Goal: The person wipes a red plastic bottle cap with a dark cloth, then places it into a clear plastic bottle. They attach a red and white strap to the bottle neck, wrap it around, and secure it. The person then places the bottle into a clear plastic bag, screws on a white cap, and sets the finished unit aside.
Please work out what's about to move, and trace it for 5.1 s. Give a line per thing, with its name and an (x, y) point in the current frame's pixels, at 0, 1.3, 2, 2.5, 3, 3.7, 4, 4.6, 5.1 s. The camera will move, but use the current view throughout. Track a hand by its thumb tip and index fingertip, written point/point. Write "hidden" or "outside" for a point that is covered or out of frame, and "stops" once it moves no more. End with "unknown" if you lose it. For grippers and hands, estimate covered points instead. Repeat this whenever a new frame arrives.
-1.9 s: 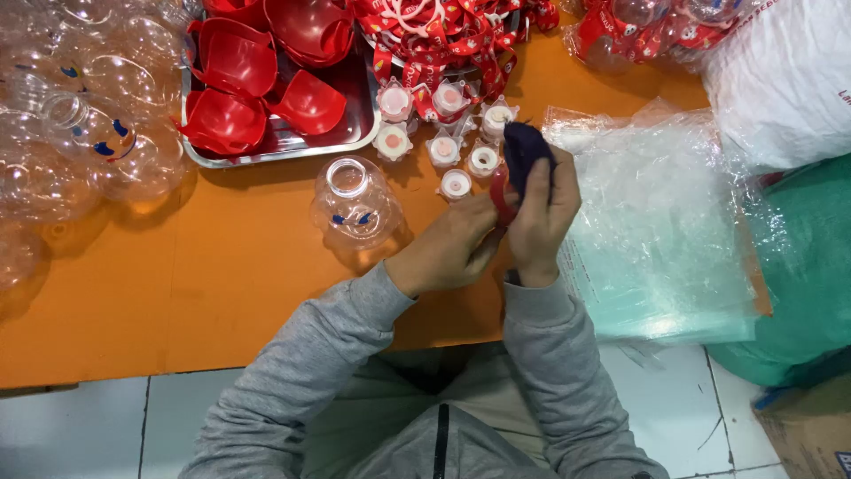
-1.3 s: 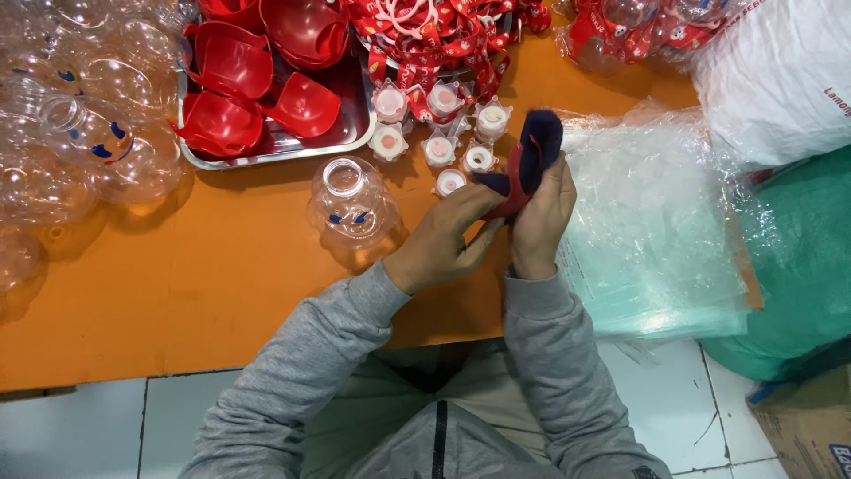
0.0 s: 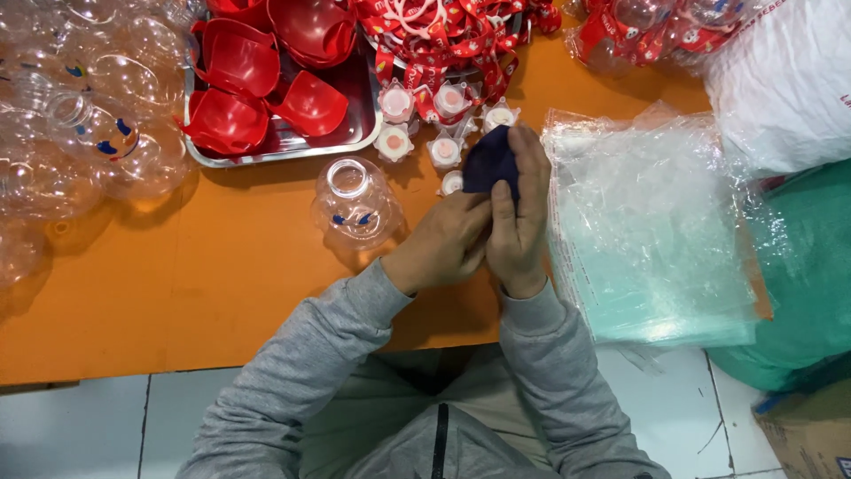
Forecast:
red plastic helmet-shaped cap: hidden (484, 194) (452, 195) (455, 208) (465, 224) (449, 201) (446, 200) (452, 202) (459, 215)
dark navy cloth: (489, 164) (532, 188) (456, 204) (467, 194) (506, 190) (449, 216) (455, 210) (462, 202) (477, 178)
left hand: (488, 236)/(501, 215) (485, 187)/(475, 148) (429, 162)/(464, 153) (433, 164)/(467, 170) (461, 174)/(481, 185) (435, 151)/(473, 165) (440, 162)/(474, 169) (444, 157)/(477, 174) (444, 170)/(470, 195)
right hand: (506, 180)/(515, 133) (569, 180)/(543, 175) (450, 205)/(446, 200) (460, 196)/(468, 185) (496, 180)/(520, 169) (437, 205)/(448, 217) (432, 219)/(441, 214) (445, 216)/(444, 198) (469, 180)/(473, 172)

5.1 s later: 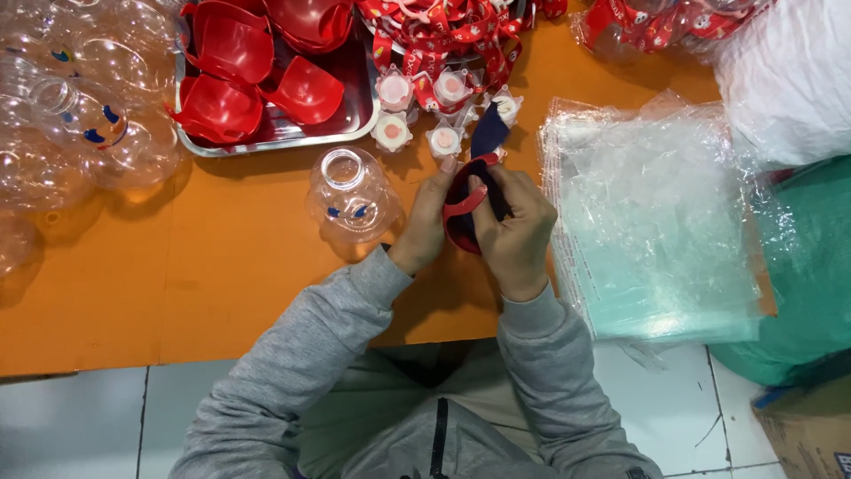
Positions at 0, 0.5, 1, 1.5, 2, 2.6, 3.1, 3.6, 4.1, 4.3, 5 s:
red plastic helmet-shaped cap: (464, 210) (445, 183) (454, 204) (453, 199) (462, 206) (459, 208) (466, 216) (455, 193) (445, 177) (446, 181) (464, 198)
dark navy cloth: (484, 173) (454, 195) (463, 181) (462, 185) (475, 199) (463, 189) (474, 194) (481, 197) (458, 204) (465, 213) (579, 167)
left hand: (449, 164)/(476, 190) (437, 142)/(473, 165) (444, 150)/(481, 175) (441, 146)/(480, 167) (448, 153)/(486, 164) (450, 148)/(487, 165) (457, 163)/(490, 182) (449, 149)/(481, 146) (430, 139)/(479, 159) (426, 140)/(479, 166) (435, 147)/(495, 178)
right hand: (476, 175)/(479, 167) (439, 215)/(444, 183) (465, 195)/(465, 186) (451, 205)/(447, 197) (489, 202)/(481, 203) (465, 212)/(462, 196) (488, 184)/(496, 181) (527, 174)/(512, 177) (433, 226)/(436, 210) (440, 221)/(443, 224) (621, 192)/(618, 176)

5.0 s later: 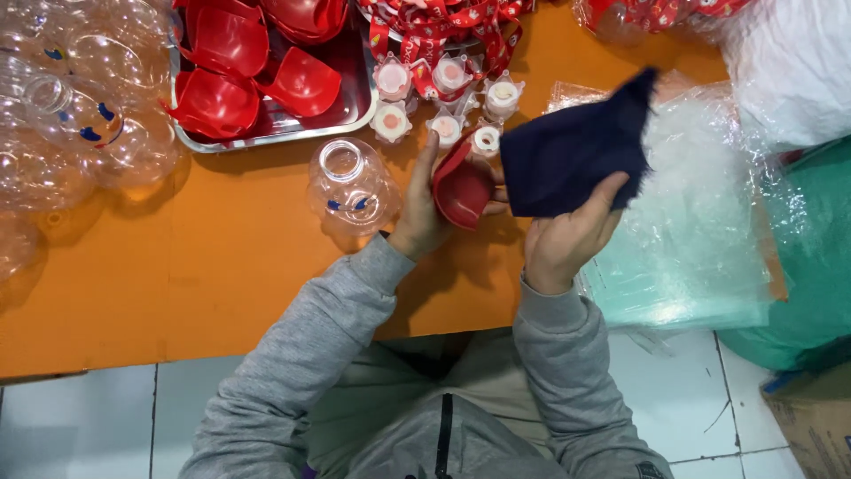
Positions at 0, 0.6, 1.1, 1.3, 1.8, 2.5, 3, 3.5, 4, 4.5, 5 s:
red plastic helmet-shaped cap: (461, 188) (442, 155) (456, 183) (465, 194) (468, 195) (463, 193) (467, 195) (467, 190) (470, 194) (461, 182) (470, 181)
dark navy cloth: (578, 153) (444, 200) (461, 217) (486, 219) (495, 201) (488, 206) (481, 218) (484, 208) (474, 221) (478, 196) (492, 204)
left hand: (431, 136)/(493, 166) (418, 132)/(478, 162) (435, 144)/(483, 152) (456, 150)/(474, 171) (476, 160)/(493, 171) (460, 149)/(484, 163) (460, 152)/(482, 169) (455, 148)/(475, 157) (457, 150)/(481, 159) (443, 142)/(470, 152) (443, 142)/(478, 157)
right hand: (621, 177)/(618, 161) (451, 230)/(442, 212) (437, 244)/(446, 226) (484, 238)/(480, 239) (484, 204)/(543, 182) (529, 205)/(497, 232) (473, 209)/(477, 227) (506, 216)/(497, 256) (465, 220)/(456, 216) (468, 187)/(470, 213) (464, 209)/(475, 228)

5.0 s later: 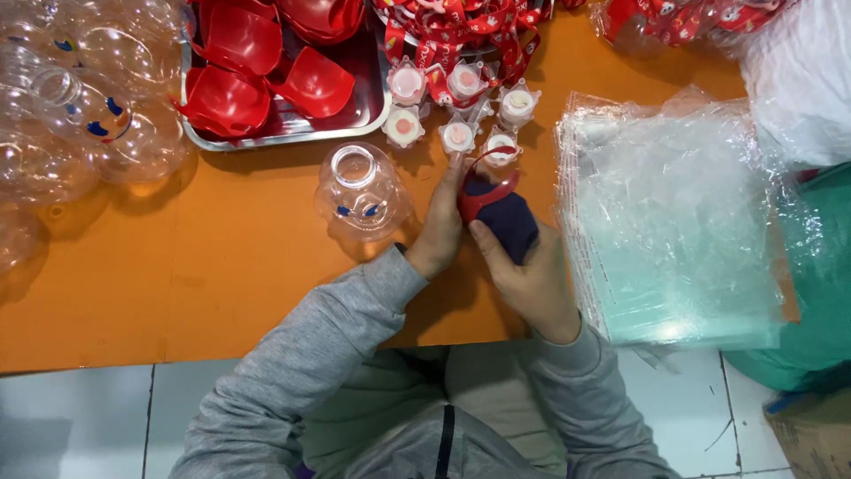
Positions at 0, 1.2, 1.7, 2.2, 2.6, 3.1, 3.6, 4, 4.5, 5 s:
red plastic helmet-shaped cap: (483, 194) (531, 187) (554, 205) (559, 206) (547, 204) (543, 199) (544, 198) (533, 223) (532, 229) (555, 237)
dark navy cloth: (507, 221) (530, 226) (550, 237) (593, 199) (534, 241) (517, 244) (531, 234) (576, 203) (572, 223) (611, 258)
left hand: (457, 154)/(492, 170) (521, 213)/(542, 223) (523, 260)/(563, 250) (538, 252)/(561, 250) (525, 216)/(540, 221) (521, 204)/(532, 203) (520, 204)/(528, 202) (530, 213)/(539, 207) (520, 208)/(532, 207) (513, 198)/(535, 179)
right hand: (477, 225)/(488, 245) (522, 282)/(543, 197) (533, 254)/(577, 209) (598, 211)/(604, 163) (536, 246)/(577, 207) (514, 253)/(537, 212) (517, 246)/(550, 217) (570, 222)/(600, 175) (562, 244)/(596, 205) (617, 274)/(611, 247)

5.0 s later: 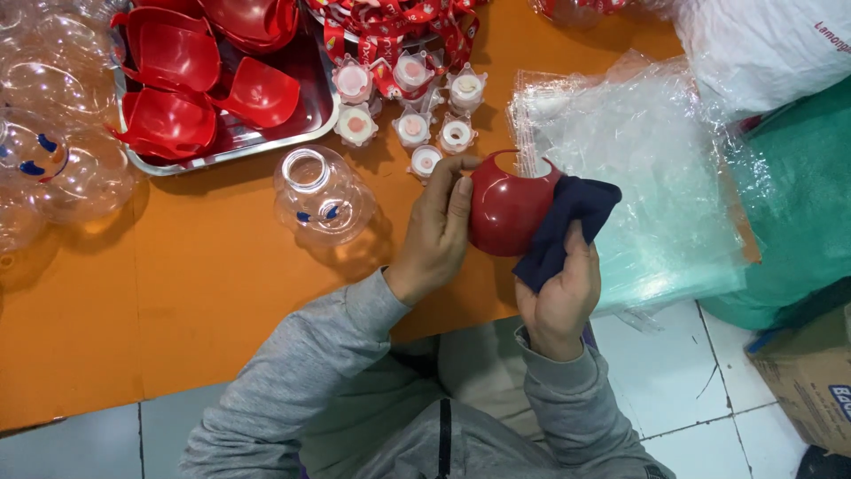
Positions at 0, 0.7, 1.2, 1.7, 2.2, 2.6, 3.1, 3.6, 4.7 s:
red plastic helmet-shaped cap: (509, 209) (486, 205) (487, 209) (464, 187) (462, 187) (458, 206) (458, 200) (460, 194) (500, 191)
dark navy cloth: (569, 224) (488, 229) (496, 225) (456, 218) (455, 231) (472, 196) (464, 214) (466, 224) (565, 193)
left hand: (462, 177)/(482, 155) (471, 192)/(505, 177) (479, 195)/(513, 196) (439, 162)/(464, 171) (441, 160)/(465, 178) (446, 172)/(487, 171) (444, 170)/(475, 187) (447, 180)/(475, 171) (471, 180)/(469, 145)
right hand: (577, 238)/(568, 212) (470, 229)/(469, 228) (481, 214)/(498, 207) (447, 236)/(445, 207) (451, 232)/(446, 232) (473, 192)/(471, 184) (458, 221)/(458, 209) (462, 216)/(460, 216) (536, 199)/(555, 172)

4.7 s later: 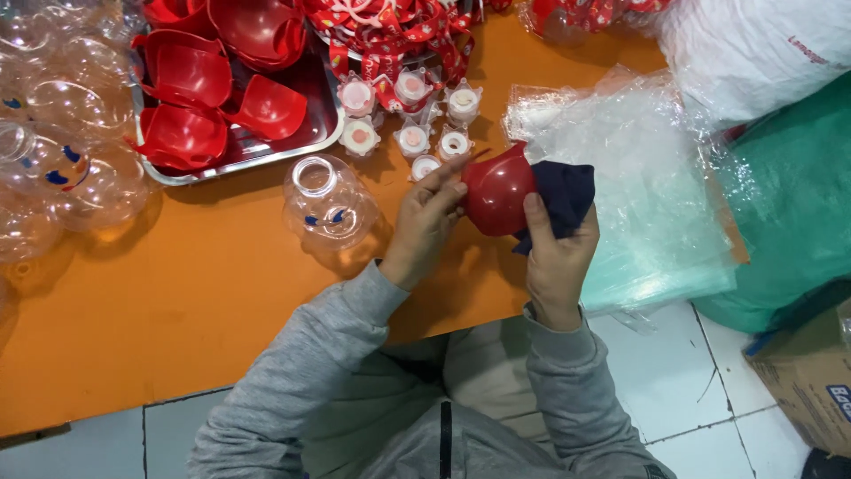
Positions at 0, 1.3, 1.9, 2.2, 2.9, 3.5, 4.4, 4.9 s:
red plastic helmet-shaped cap: (500, 194) (488, 180) (491, 177) (514, 153) (515, 201) (525, 222) (501, 193) (507, 176)
dark navy cloth: (561, 196) (497, 191) (493, 199) (490, 180) (551, 170) (564, 179) (538, 195) (494, 220)
left hand: (472, 184)/(469, 152) (478, 218)/(498, 206) (482, 226)/(495, 227) (486, 222)/(468, 247) (508, 211)/(532, 196) (513, 222)/(537, 228) (495, 198)/(513, 187) (487, 183)/(499, 173)
right hand: (534, 201)/(552, 176) (485, 246)/(504, 189) (471, 253)/(496, 188) (464, 232)/(490, 166) (532, 208)/(558, 149) (576, 199)/(557, 166) (520, 228)/(567, 170) (476, 265)/(511, 207)

